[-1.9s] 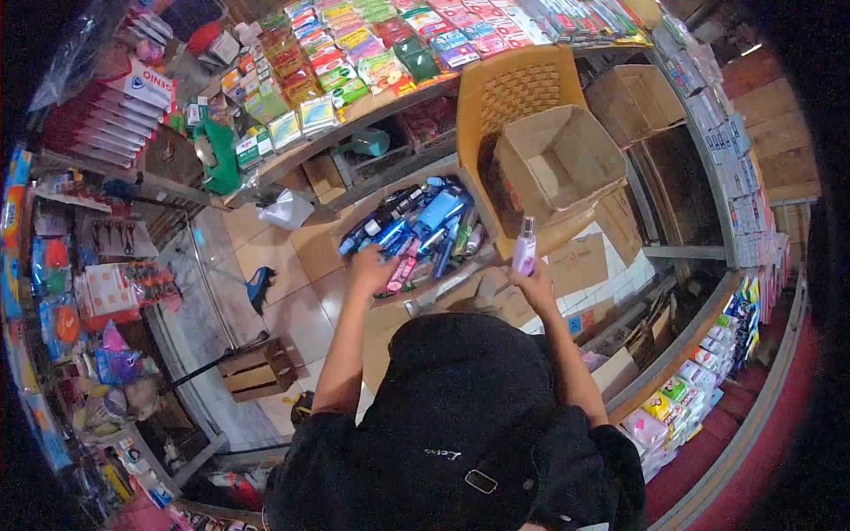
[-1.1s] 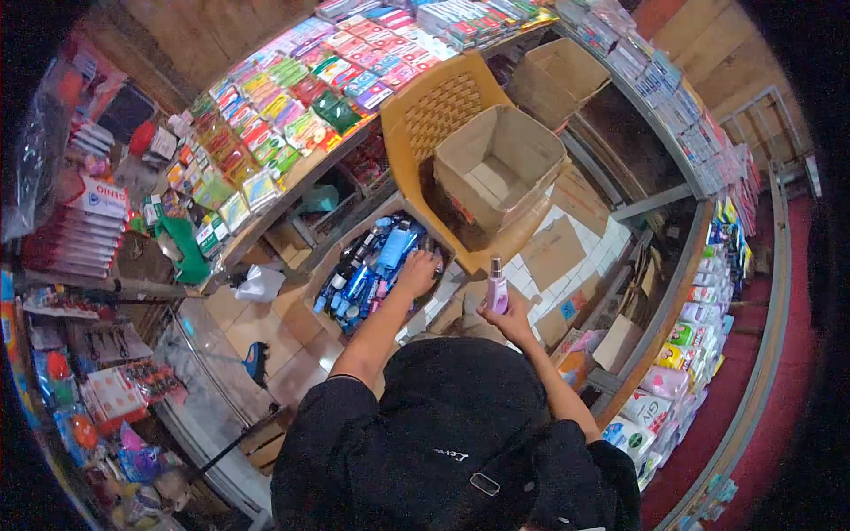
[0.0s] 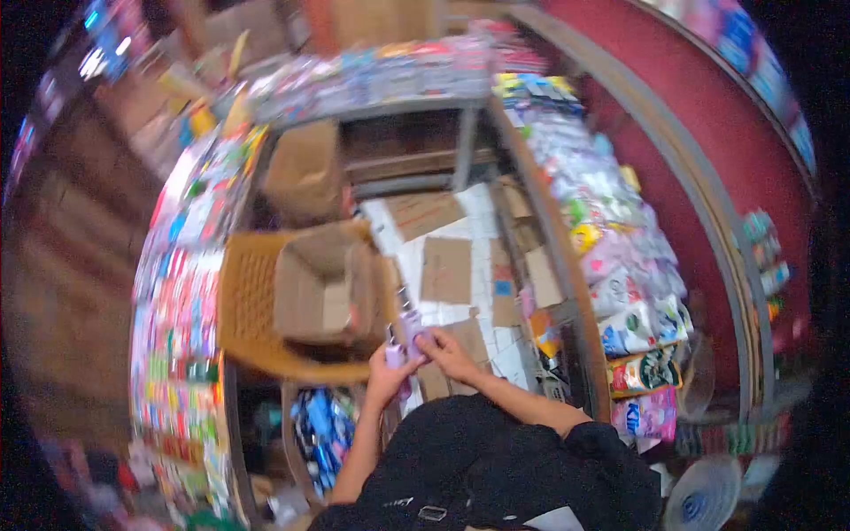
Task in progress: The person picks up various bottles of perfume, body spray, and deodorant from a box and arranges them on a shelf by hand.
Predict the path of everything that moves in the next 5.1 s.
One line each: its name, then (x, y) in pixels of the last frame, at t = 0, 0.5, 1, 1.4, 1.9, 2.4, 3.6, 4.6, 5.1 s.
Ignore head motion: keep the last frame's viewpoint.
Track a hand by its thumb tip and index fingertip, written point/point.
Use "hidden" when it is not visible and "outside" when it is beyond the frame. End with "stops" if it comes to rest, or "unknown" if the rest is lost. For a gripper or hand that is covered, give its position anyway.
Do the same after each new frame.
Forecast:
lilac perfume spray bottle: (410, 325) (551, 285) (646, 254) (746, 147) (745, 184) (738, 189) hidden (741, 194) (741, 194)
lilac perfume spray bottle: (396, 357) (525, 287) (618, 244) (614, 171) (604, 161) (607, 166) (633, 158) (701, 146) (762, 163)
left hand: (421, 360)/(407, 351) (537, 309)/(533, 291) (622, 269)/(624, 253) (624, 180)/(627, 177) (611, 156)/(616, 168) (614, 161)/(619, 169) (640, 156)/(646, 165) (684, 151)/(687, 155) (649, 163)/(653, 165)
right hand: (418, 341)/(412, 340) (587, 265)/(583, 254) (678, 239)/(681, 231) (763, 158)/(767, 159) (754, 180)/(761, 183) (749, 184)/(754, 187) (727, 151)/(735, 153) (727, 147)/(724, 147) (775, 165)/(781, 169)

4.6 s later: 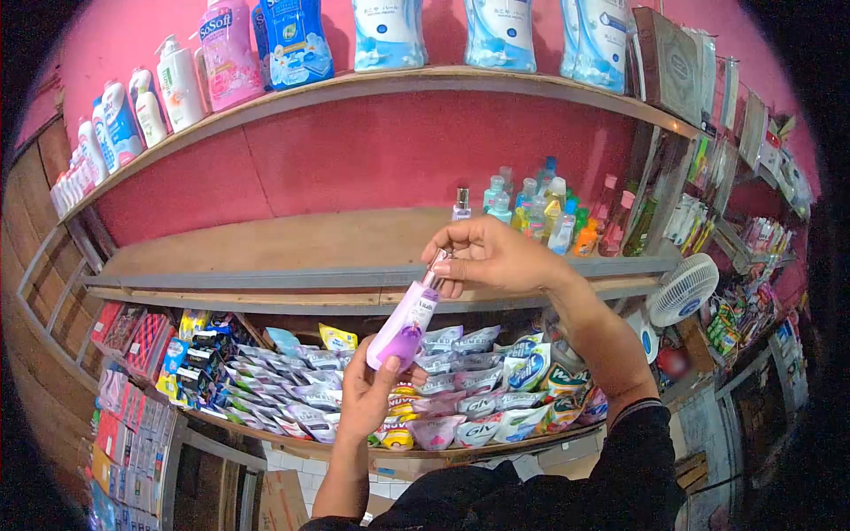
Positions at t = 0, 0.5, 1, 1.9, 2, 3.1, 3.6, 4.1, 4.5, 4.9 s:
lilac perfume spray bottle: (406, 323) (454, 159) (460, 193) (459, 194) (460, 193) (475, 253) hidden hidden hidden hidden
left hand: (396, 357)/(396, 339) (377, 402)/(377, 390) (396, 418)/(395, 405) (394, 422)/(392, 409) (393, 425)/(390, 410) outside/(432, 530) outside outside outside outside
right hand: (439, 267)/(426, 263) (474, 137)/(480, 128) (459, 171)/(466, 168) (461, 181)/(465, 173) (462, 177)/(468, 167) (442, 506)/(420, 491) outside outside outside outside

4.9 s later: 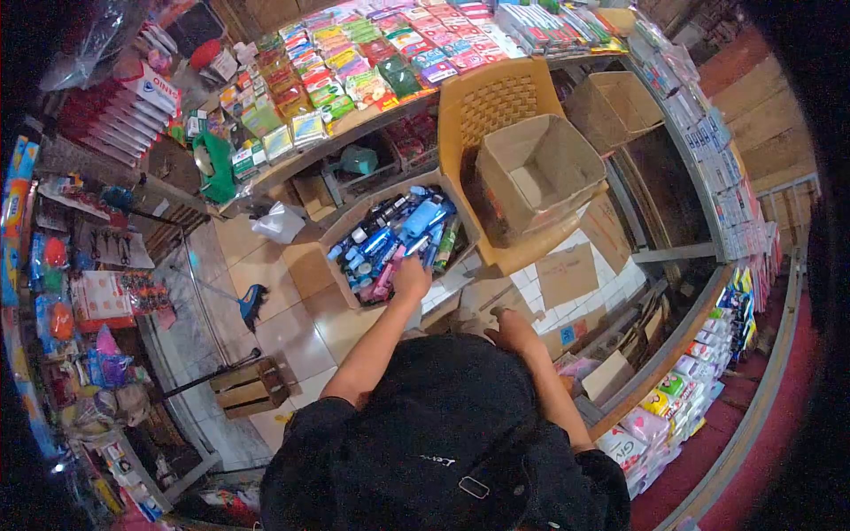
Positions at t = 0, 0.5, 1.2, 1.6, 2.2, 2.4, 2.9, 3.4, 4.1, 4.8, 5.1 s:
light blue bottle with dark cap: (424, 218) (430, 211) (481, 268) (499, 284) (502, 293) (496, 292) (502, 294) (496, 297) (514, 298) stops
black spray can with silver cap: hidden hidden hidden hidden (419, 241) (419, 241) (423, 255) (453, 269) (492, 259) stops
left hand: (428, 265)/(415, 258) (427, 227)/(416, 214) (481, 288)/(467, 255) (386, 229)/(370, 211) (405, 261)/(395, 238) (415, 274)/(405, 256) (418, 279)/(407, 263) (448, 287)/(443, 265) (390, 212)/(385, 209) (388, 197)/(390, 202) (395, 197)/(389, 209)
right hand: (488, 332)/(493, 313) (506, 324)/(512, 306) (469, 259)/(468, 256) (493, 270)/(490, 269) (498, 280)/(494, 281) (491, 280)/(488, 280) (497, 281)/(495, 281) (488, 301)/(472, 264) (510, 290)/(503, 289) stops

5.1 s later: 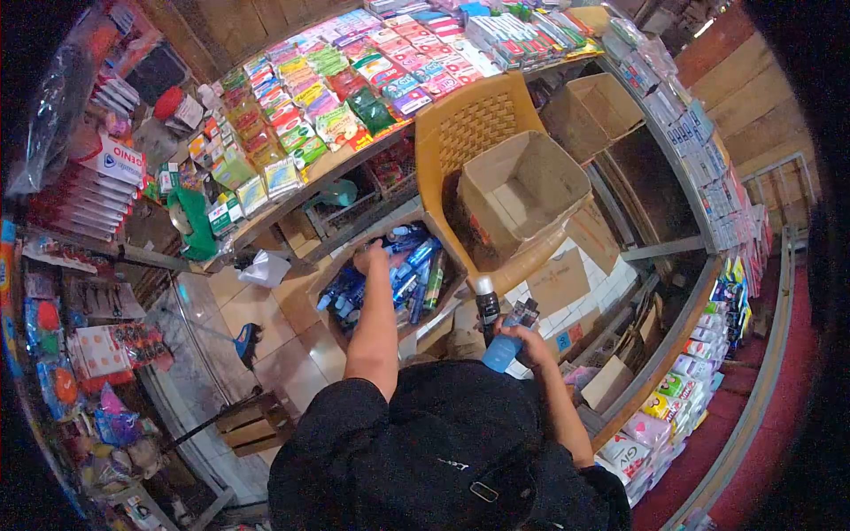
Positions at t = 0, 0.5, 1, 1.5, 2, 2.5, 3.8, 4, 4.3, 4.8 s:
light blue bottle with dark cap: (509, 339) (512, 339) (494, 345) (508, 371) (597, 388) (667, 442) (653, 476) (651, 483) (666, 490) (654, 484)
black spray can with silver cap: (487, 307) (491, 308) (470, 320) (502, 342) (621, 366) (699, 429) (686, 477) (684, 485) (698, 490) (686, 485)
dark blue square perfume bottle: hidden (363, 251) (364, 268) (434, 290) (553, 320) (672, 353) (714, 499) stops
left hand: (378, 237)/(374, 249) (374, 244)/(353, 248) (346, 268)/(355, 254) (428, 286)/(447, 293) (561, 311)/(562, 309) (679, 358)/(679, 349) (712, 504)/(718, 500) (708, 505)/(714, 499) (711, 504)/(716, 500) (713, 502)/(722, 496)
right hand: (505, 330)/(498, 332) (509, 330)/(500, 329) (493, 331)/(484, 328) (511, 360)/(500, 359) (603, 380)/(590, 373) (673, 438)/(672, 427) (654, 483)/(653, 473) (652, 490)/(651, 479) (666, 496)/(666, 486) (656, 491)/(653, 480)

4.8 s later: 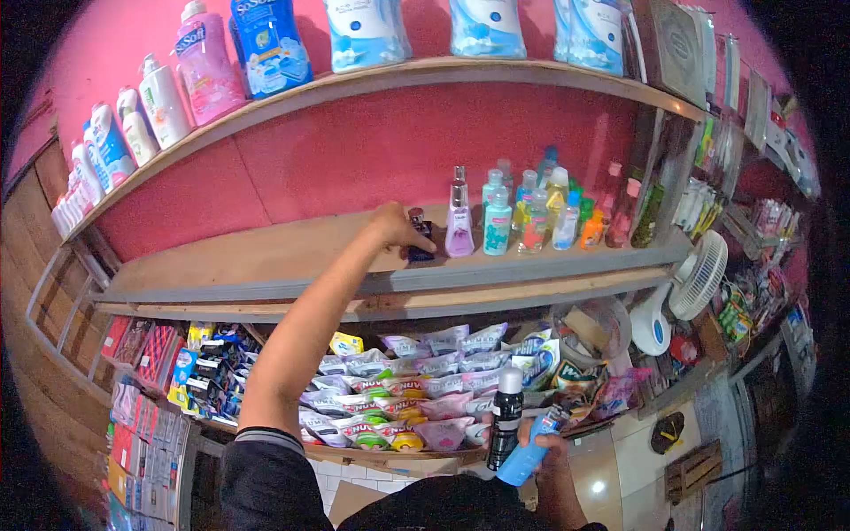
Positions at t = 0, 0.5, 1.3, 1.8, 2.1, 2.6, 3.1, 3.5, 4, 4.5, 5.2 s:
light blue bottle with dark cap: (531, 449) (508, 411) (428, 388) (390, 375) (350, 356) (397, 176) (416, 202) (416, 205) (420, 204) (408, 200) (408, 200)
black spray can with silver cap: (505, 418) (469, 369) (350, 396) (319, 394) (298, 392) (287, 406) (290, 407) (292, 411) (295, 410) (315, 378) (323, 314)
left hand: (430, 246)/(399, 221) (466, 417)/(463, 380) (395, 423)/(380, 400) (371, 411)/(355, 395) (354, 404)/(330, 385) (335, 413)/(318, 402) (336, 412)/(321, 402) (338, 415)/(319, 404) (343, 417)/(326, 408) (351, 398)/(329, 389) (343, 352)/(321, 332)
right hand: (538, 439)/(522, 443) (505, 415)/(490, 413) (420, 383)/(405, 384) (391, 382)/(384, 345) (362, 353)/(361, 317) (401, 168)/(402, 147) (417, 202)/(415, 185) (420, 205)/(416, 191) (423, 205)/(418, 190) (370, 194)/(373, 170) (310, 267)/(342, 279)

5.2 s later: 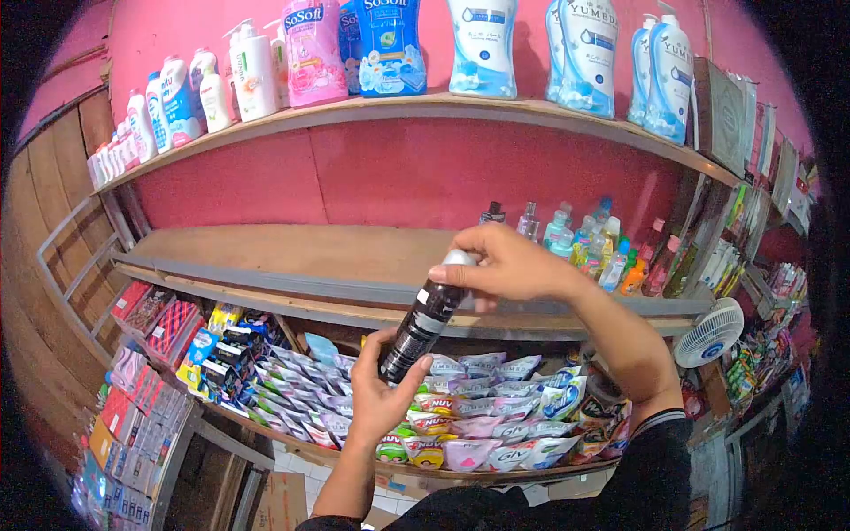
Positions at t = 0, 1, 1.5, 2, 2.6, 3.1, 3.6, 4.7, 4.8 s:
black spray can with silver cap: (425, 319) (432, 262) (485, 173) (496, 197) stops
left hand: (427, 358)/(404, 337) (422, 348)/(386, 320) (389, 387)/(381, 377) (387, 392)/(380, 384) (392, 394)/(385, 387) (387, 396)/(380, 389) (390, 400)/(384, 393) (369, 429)/(362, 421) (367, 435)/(360, 428)
right hand: (436, 271)/(451, 287) (460, 222)/(455, 218) (493, 150)/(496, 139) (494, 187)/(499, 180) (490, 196)/(493, 191) (493, 184)/(499, 174) (496, 257)/(494, 243) (496, 285)/(490, 250) (484, 345)/(473, 311)

